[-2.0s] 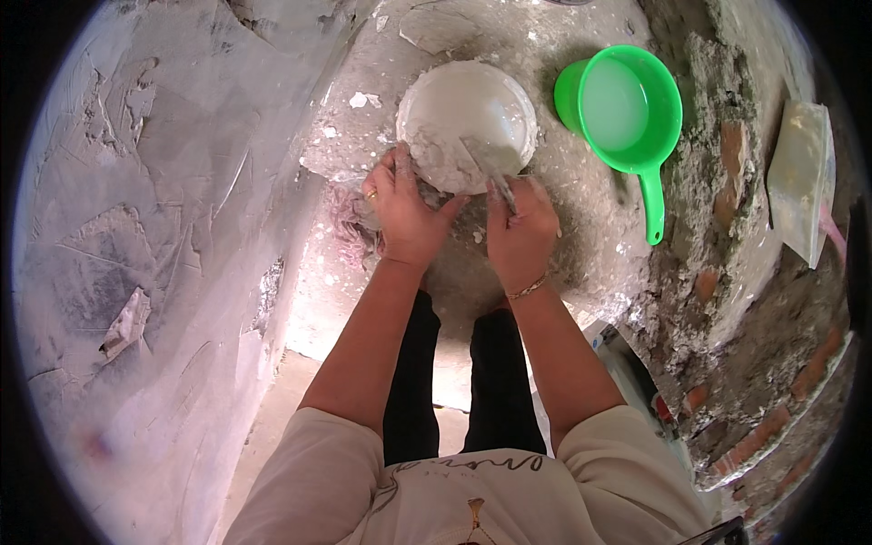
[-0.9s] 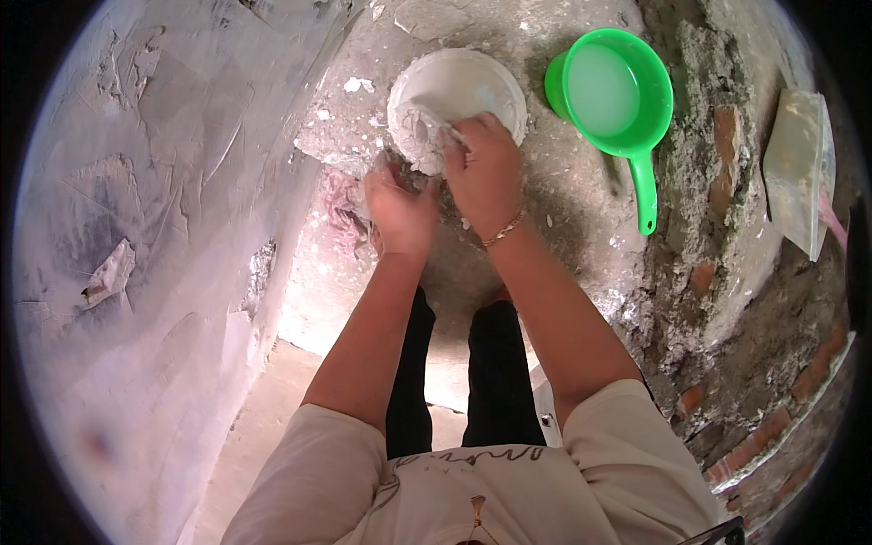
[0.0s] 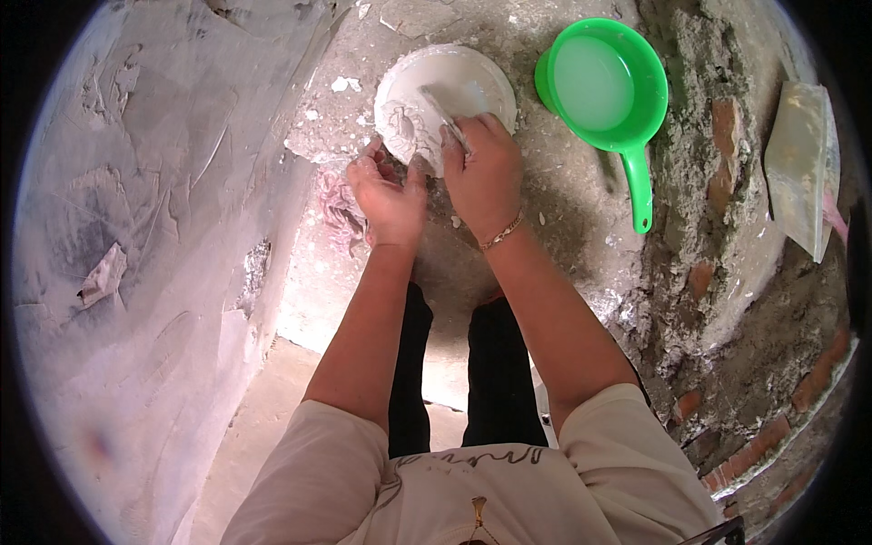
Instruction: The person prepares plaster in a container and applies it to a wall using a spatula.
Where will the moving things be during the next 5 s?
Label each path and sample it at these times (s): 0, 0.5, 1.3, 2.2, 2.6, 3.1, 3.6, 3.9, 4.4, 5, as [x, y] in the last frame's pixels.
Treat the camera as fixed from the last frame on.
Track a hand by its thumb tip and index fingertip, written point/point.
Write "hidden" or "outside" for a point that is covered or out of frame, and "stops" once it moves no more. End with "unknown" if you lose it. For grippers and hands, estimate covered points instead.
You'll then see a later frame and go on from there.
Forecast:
flat rectangular metal scraper: [443, 117] [490, 124] [501, 159] stops
left hand: [414, 163]/[382, 140] [390, 157]/[365, 138] [346, 92]/[360, 87] [421, 87]/[444, 88] [440, 84]/[442, 90] [436, 117]/[431, 129] [467, 105]/[452, 100] [516, 75]/[500, 63] [581, 50]/[607, 62] [554, 40]/[595, 59]
right hand: [445, 140]/[447, 126] [495, 148]/[496, 143] [542, 176]/[544, 162] [419, 127]/[413, 100] [425, 126]/[422, 110] [482, 84]/[487, 84] [578, 87]/[578, 91] [594, 77]/[596, 84] [591, 58]/[607, 42] [653, 108]/[647, 99]

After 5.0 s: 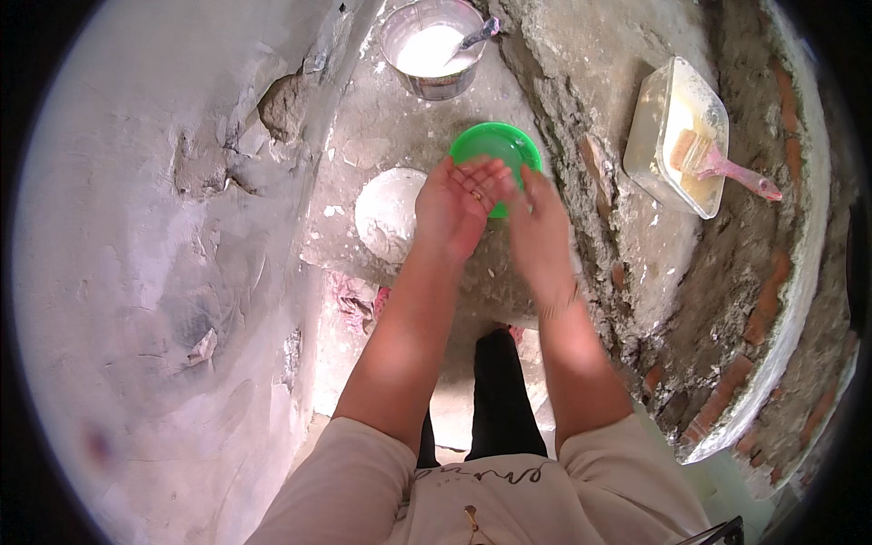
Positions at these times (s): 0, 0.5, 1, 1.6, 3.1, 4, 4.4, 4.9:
printed Tango tin of plaster powder: [433, 49] [433, 49] [433, 49] [435, 46] hidden hidden hidden outside
putty knife with purple patterned handle: [473, 38] [473, 38] [473, 38] [472, 42] outside [721, 415] [651, 401] [571, 468]
left hand: [446, 156]/[481, 154] [461, 181]/[492, 187] [396, 120]/[398, 129] [420, 69]/[418, 71] unknown
right hand: [504, 186]/[514, 173] [496, 177]/[493, 178] [495, 198]/[495, 178] [499, 311]/[498, 299] unknown

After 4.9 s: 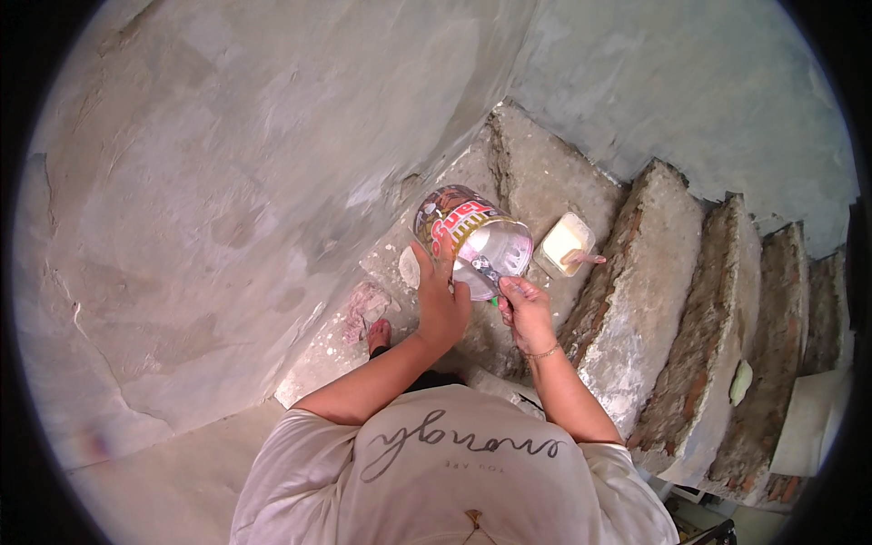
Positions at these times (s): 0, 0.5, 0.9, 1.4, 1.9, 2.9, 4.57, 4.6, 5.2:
printed Tango tin of plaster powder: [471, 241] [454, 254] [417, 271] [381, 293] [379, 296] [395, 269] [390, 275] stops
putty knife with purple patterned handle: [486, 270] [486, 285] [455, 281] [451, 263] [440, 256] [420, 261] [439, 243] stops
left hand: [450, 281]/[442, 234] [435, 290]/[416, 245] [404, 309]/[385, 275] [367, 331]/[349, 307] [361, 333]/[349, 309] [379, 314]/[373, 283] [372, 312]/[358, 290] stops
right hand: [502, 279]/[497, 283] [509, 302]/[506, 306] [487, 311]/[485, 312] [476, 299]/[474, 302] [449, 290]/[454, 287] [437, 311]/[440, 310] [465, 297]/[465, 301] [465, 295]/[465, 300] [446, 292]/[452, 285]

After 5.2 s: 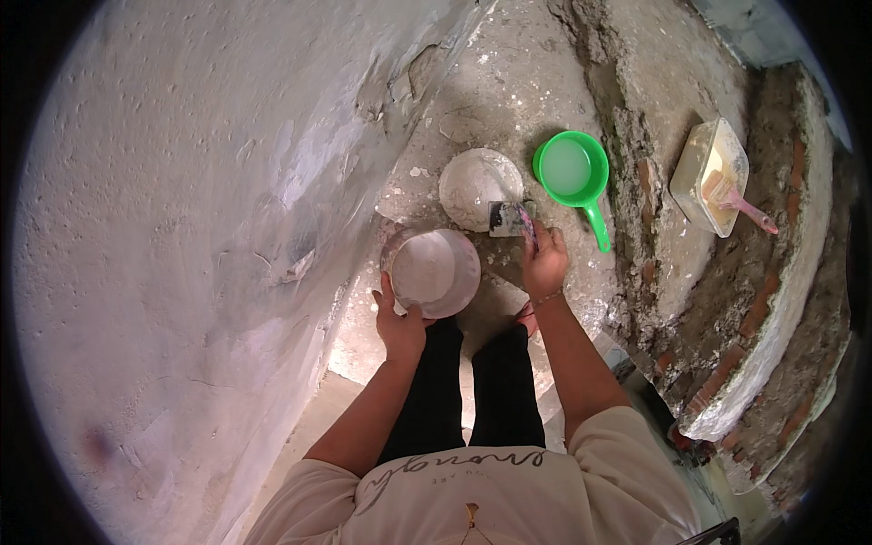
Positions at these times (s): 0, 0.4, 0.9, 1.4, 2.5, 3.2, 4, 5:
printed Tango tin of plaster powder: [432, 272] [438, 277] [446, 275] [505, 323] [782, 383] [777, 391] stops
putty knife with purple patterned handle: [526, 221] [538, 229] [577, 266] [655, 419] hidden hidden hidden hidden
left hand: [415, 305]/[384, 270] [420, 310]/[390, 273] [429, 308]/[398, 271] [474, 349]/[452, 300] [768, 377]/[783, 321] [519, 352]/[492, 320] [535, 354]/[514, 322] [498, 338]/[499, 339]
right hand: [527, 235]/[535, 221] [534, 238]/[540, 224] [570, 266]/[566, 267] [600, 353]/[600, 332] [698, 432]/[692, 418] unknown

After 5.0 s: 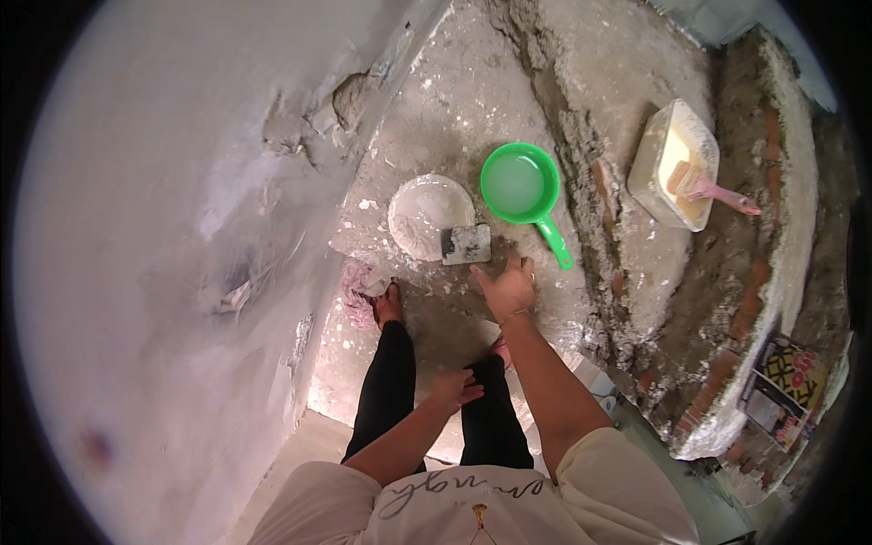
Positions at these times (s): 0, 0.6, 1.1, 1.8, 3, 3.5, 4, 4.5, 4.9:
flat rectangular metal scraper: [466, 244] [466, 243] [457, 231] [444, 208] [444, 210] [478, 223] [451, 219] [462, 221] [480, 217]
left hand: [468, 369]/[470, 370] [487, 353]/[492, 353] [495, 346]/[499, 347] [505, 351]/[506, 349] stops
right hand: [476, 272]/[512, 248] [465, 258]/[498, 245] [474, 248]/[487, 238] [457, 221]/[461, 214] [460, 229]/[461, 223] [489, 225]/[490, 228] [465, 229]/[471, 227] [473, 225]/[477, 224] [488, 223]/[488, 223]

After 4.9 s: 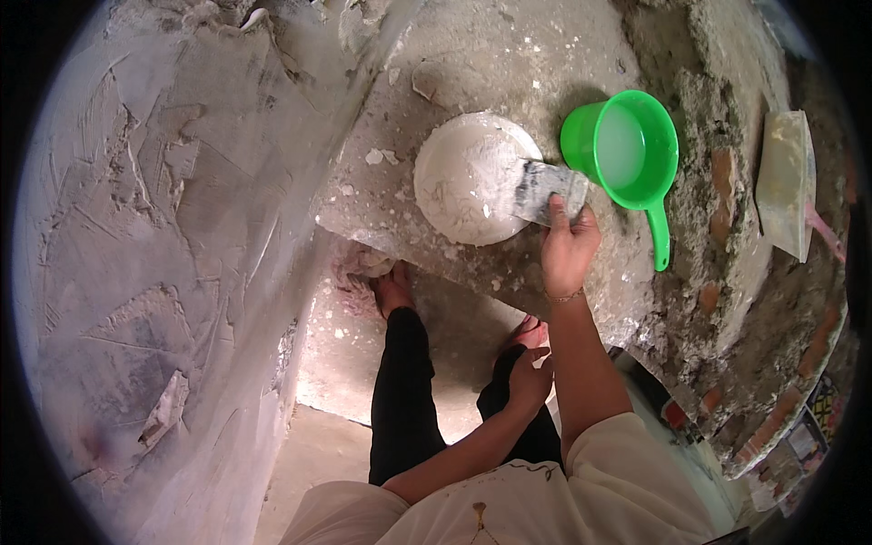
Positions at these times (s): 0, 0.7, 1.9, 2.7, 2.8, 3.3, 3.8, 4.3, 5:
flat rectangular metal scraper: [550, 193] [509, 173] [492, 222] [490, 220] [490, 220] [490, 220] [496, 207] [505, 195] [518, 166]
right hand: [553, 201]/[550, 199] [525, 198]/[529, 196] [501, 261]/[494, 228] [594, 130]/[590, 140] [611, 128]/[607, 135] [520, 170]/[509, 177] [487, 255]/[478, 213] [508, 224]/[498, 197] [521, 171]/[525, 160]

